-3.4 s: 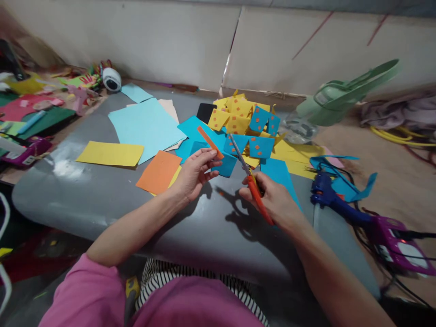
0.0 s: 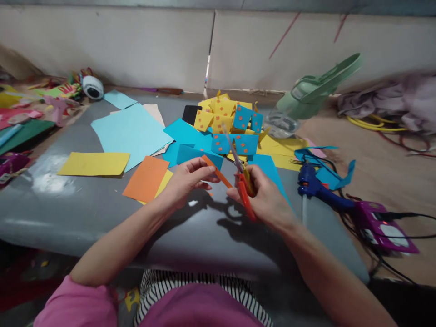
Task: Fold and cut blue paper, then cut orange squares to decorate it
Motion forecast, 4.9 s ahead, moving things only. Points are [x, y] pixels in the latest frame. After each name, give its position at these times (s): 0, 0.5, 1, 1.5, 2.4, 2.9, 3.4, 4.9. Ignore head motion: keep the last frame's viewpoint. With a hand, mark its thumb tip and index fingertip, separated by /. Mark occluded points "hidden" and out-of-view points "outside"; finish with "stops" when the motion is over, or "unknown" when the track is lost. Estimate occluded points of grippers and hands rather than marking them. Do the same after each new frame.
scissors with red and yellow handles: [241, 173] [231, 174] [231, 175] [231, 177] [239, 174] [235, 173] stops
narrow orange paper strip: [217, 172] [203, 156] [203, 157] [201, 154] [210, 162] stops
left hand: [218, 166]/[213, 170] [206, 161]/[204, 161] [208, 162]/[205, 162] [205, 160]/[203, 161] [206, 151]/[203, 162] [205, 154]/[205, 163] [209, 155]/[208, 160] [208, 156]/[207, 159]
right hand: [221, 187]/[237, 181] [219, 185]/[237, 176] [219, 185]/[236, 178] [220, 185]/[237, 181] [230, 187]/[234, 192] [220, 189]/[243, 181] [220, 186]/[241, 176] [221, 185]/[241, 177]

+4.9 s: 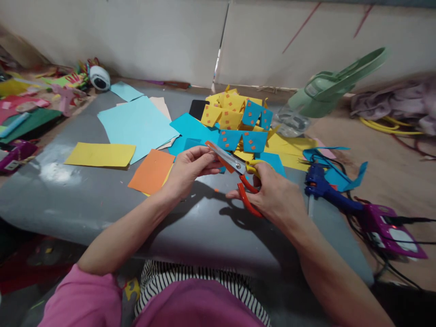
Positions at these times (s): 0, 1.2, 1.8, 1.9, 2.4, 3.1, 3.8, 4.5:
scissors with red and yellow handles: [240, 170] [240, 172] [241, 175] [241, 176] [241, 175] [241, 174] [251, 172] [279, 186]
right hand: [229, 182]/[248, 174] [225, 184]/[247, 177] [224, 188]/[245, 180] [224, 190]/[244, 179] [223, 188]/[244, 181] [224, 186]/[244, 179] [231, 178]/[248, 184] [281, 195]/[297, 198]

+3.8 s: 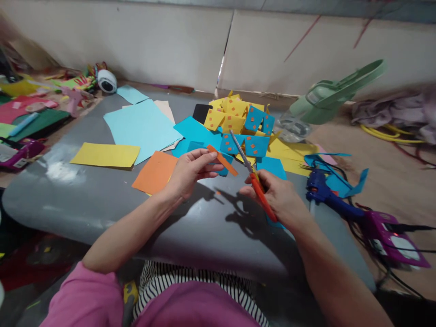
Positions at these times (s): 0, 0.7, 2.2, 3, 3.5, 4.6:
scissors with red and yellow handles: [253, 175] [280, 191] [307, 199] stops
narrow orange paper strip: [223, 161] [220, 160] [234, 183] [238, 182] [238, 180] [236, 179]
left hand: [220, 151]/[214, 156] [218, 154]/[214, 153] [245, 185]/[235, 186] [247, 189]/[236, 195] [239, 180]/[230, 185] [238, 168]/[228, 177]
right hand: [233, 181]/[249, 187] [282, 199]/[298, 203] [236, 177]/[236, 181] [238, 181]/[238, 184] [244, 178]/[244, 182] [240, 180]/[244, 189]

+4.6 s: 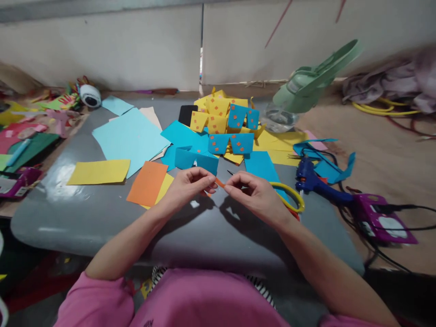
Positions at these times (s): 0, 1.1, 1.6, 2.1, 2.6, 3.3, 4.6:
left hand: [218, 173]/[213, 181] [224, 188]/[218, 190] [219, 192]/[219, 192] [219, 189]/[217, 193] stops
right hand: [222, 184]/[228, 191] [222, 187]/[224, 191] [222, 188]/[226, 192] [220, 188]/[226, 192] [221, 190]/[226, 193] [220, 190]/[218, 186] [221, 188]/[227, 194]

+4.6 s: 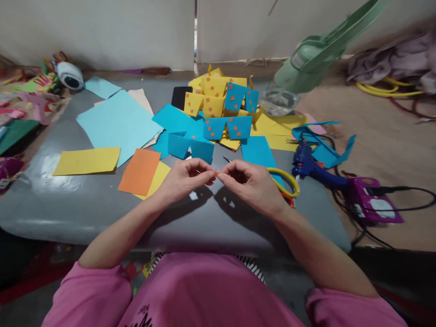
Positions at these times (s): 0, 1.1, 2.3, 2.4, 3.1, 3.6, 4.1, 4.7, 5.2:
left hand: [217, 172]/[212, 176] [217, 169]/[208, 175] [218, 173]/[213, 177] [217, 173]/[213, 178] [216, 175]/[210, 179] [211, 178]/[212, 182] [215, 176]/[210, 179] [211, 177]/[210, 183] [216, 182]/[211, 183]
right hand: [217, 173]/[223, 180] [221, 178]/[212, 181] [218, 180]/[217, 180] [218, 179]/[219, 181] [218, 175]/[220, 179] [217, 175]/[221, 179] [217, 176]/[218, 175] [216, 174]/[220, 180] [218, 178]/[218, 183]

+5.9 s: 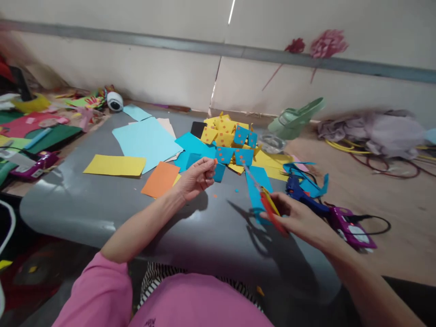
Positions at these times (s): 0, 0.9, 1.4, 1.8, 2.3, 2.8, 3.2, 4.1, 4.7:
scissors with red and yellow handles: [262, 193] [230, 196] [231, 196] [232, 197] [232, 197] [232, 197] [233, 198] [266, 180] [246, 183]
narrow orange paper strip: [215, 162] [214, 159] [215, 160] [216, 161] [216, 161] [217, 162] [216, 162] [232, 185] [230, 191]
left hand: [218, 159]/[208, 166] [207, 154]/[208, 156] [210, 155]/[210, 157] [209, 155]/[210, 157] [209, 156]/[210, 158] [213, 156]/[210, 162] [216, 157]/[210, 164] [232, 183]/[226, 184] [233, 189]/[226, 190]
right hand: [259, 211]/[260, 203] [255, 211]/[222, 210] [250, 212]/[222, 211] [250, 214]/[222, 211] [256, 213]/[222, 211] [251, 214]/[222, 212] [255, 213]/[225, 215] [234, 185]/[241, 182] [227, 192]/[236, 188]

